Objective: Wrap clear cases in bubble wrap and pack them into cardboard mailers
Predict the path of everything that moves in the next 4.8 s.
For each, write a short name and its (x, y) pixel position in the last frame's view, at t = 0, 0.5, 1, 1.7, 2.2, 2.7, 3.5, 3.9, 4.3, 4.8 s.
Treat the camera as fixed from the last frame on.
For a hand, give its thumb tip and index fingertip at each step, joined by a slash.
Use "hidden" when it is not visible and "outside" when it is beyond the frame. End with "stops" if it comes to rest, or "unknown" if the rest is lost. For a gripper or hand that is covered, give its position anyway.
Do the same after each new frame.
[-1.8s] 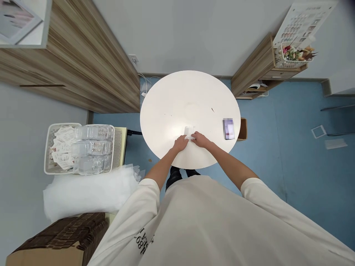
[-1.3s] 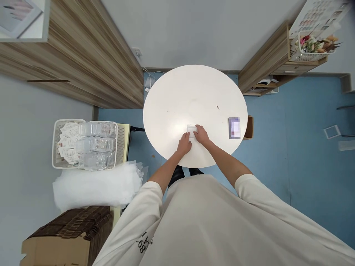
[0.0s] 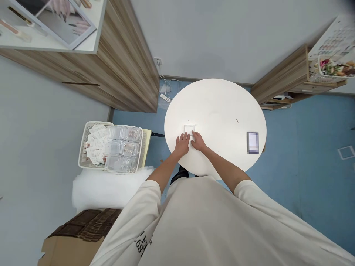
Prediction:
brown cardboard mailer: (69, 252) (69, 252) (69, 252) (69, 252) (69, 252) (69, 252) (80, 244) (80, 243) (72, 254) (56, 257)
left hand: (187, 146)/(191, 135) (184, 144)/(187, 132) (187, 146)/(191, 134) (196, 175)/(194, 163) (168, 209)/(165, 199) (112, 263)/(106, 257) outside/(100, 259) outside/(97, 259) outside outside
right hand: (193, 142)/(192, 131) (188, 139)/(188, 128) (194, 142)/(194, 131) (205, 168)/(201, 162) (176, 196)/(172, 191) (127, 248)/(121, 244) (104, 260)/(101, 255) (100, 263)/(100, 256) outside/(83, 264) outside

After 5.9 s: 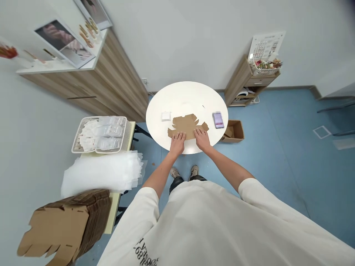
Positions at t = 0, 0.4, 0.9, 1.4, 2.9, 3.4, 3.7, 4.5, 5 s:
left hand: (182, 143)/(186, 133) (183, 139)/(188, 133) (180, 140)/(184, 135) (182, 136)/(183, 133) (181, 133)/(183, 132) (174, 131)/(175, 125) (176, 130)/(174, 125) (181, 128)/(179, 122) (182, 128)/(179, 126)
right hand: (197, 138)/(193, 129) (198, 138)/(196, 131) (192, 140)/(193, 134) (193, 135)/(194, 134) (188, 131)/(188, 122) (188, 132)/(188, 121) stops

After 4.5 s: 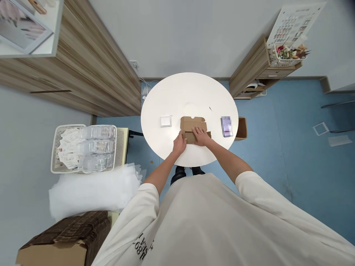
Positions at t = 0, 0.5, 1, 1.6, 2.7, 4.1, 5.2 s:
left hand: (185, 139)/(183, 131) (186, 138)/(183, 135) (183, 139)/(183, 141) (188, 144)/(190, 131) (188, 143)/(190, 131) (186, 144)/(190, 131) (165, 123)/(160, 122)
right hand: (193, 143)/(193, 129) (193, 145)/(193, 128) (193, 145)/(193, 128) (192, 143)/(193, 128) (206, 140)/(204, 134) (202, 138)/(202, 139) (198, 143)/(197, 130)

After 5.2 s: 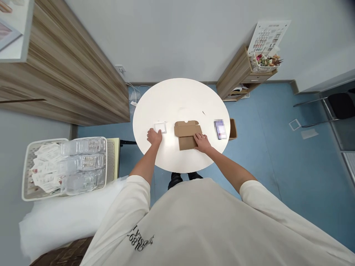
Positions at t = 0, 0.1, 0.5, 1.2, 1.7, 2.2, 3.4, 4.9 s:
bubble-wrapped clear case: (160, 128) (160, 128) (161, 127) (187, 138) (191, 141) (188, 142) (188, 142) hidden
left hand: (160, 130)/(155, 129) (159, 130)/(154, 130) (161, 131)/(157, 131) (182, 139)/(183, 136) (186, 140)/(188, 137) (176, 134)/(177, 134) (171, 127)/(179, 132) (182, 145)/(179, 135)
right hand: (195, 148)/(193, 135) (195, 147)/(193, 135) (195, 148)/(193, 135) (195, 147)/(194, 136) (194, 147)/(194, 136) (196, 140)/(198, 130) (205, 126)/(196, 130) (195, 145)/(197, 134)

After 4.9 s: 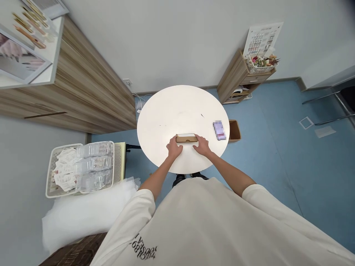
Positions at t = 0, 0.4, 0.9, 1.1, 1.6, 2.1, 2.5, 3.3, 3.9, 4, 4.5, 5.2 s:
left hand: (181, 146)/(178, 137) (179, 141)/(177, 135) (179, 140)/(178, 135) (178, 140)/(179, 135) (178, 141)/(179, 135) (177, 140)/(178, 135) (177, 140)/(178, 135) (179, 147)/(179, 136) (178, 155)/(178, 146) (178, 156)/(178, 147) (176, 153)/(176, 144) (182, 149)/(180, 140)
right hand: (194, 145)/(195, 135) (195, 141)/(195, 134) (195, 139)/(195, 133) (195, 139)/(194, 134) (195, 139)/(195, 132) (197, 138)/(194, 133) (196, 138)/(194, 134) (194, 142)/(195, 134) (192, 150)/(192, 144) (191, 151)/(192, 144) (192, 148)/(192, 143) (194, 143)/(195, 139)

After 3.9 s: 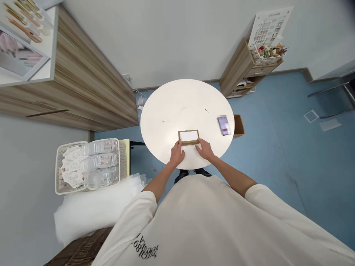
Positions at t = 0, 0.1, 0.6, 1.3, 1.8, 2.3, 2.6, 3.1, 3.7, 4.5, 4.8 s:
brown cardboard mailer: (189, 137) (189, 138) (189, 137) (190, 133) (216, 124) (241, 125) (236, 126) (236, 126) hidden hidden hidden
left hand: (183, 151)/(183, 142) (183, 152)/(183, 143) (181, 149)/(180, 140) (187, 145)/(185, 136) (222, 134)/(222, 124) (249, 126)/(249, 116) (241, 128)/(241, 120) (220, 132)/(219, 123) (183, 143)/(181, 134) (153, 159)/(149, 153) (129, 163)/(127, 156)
right hand: (197, 146)/(197, 139) (196, 147)/(196, 140) (196, 144)/(197, 139) (199, 139)/(200, 135) (234, 129)/(234, 126) (261, 132)/(260, 128) (253, 132)/(250, 129) (233, 131)/(230, 128) (194, 140)/(191, 136) (161, 149)/(157, 148) (141, 153)/(136, 151)

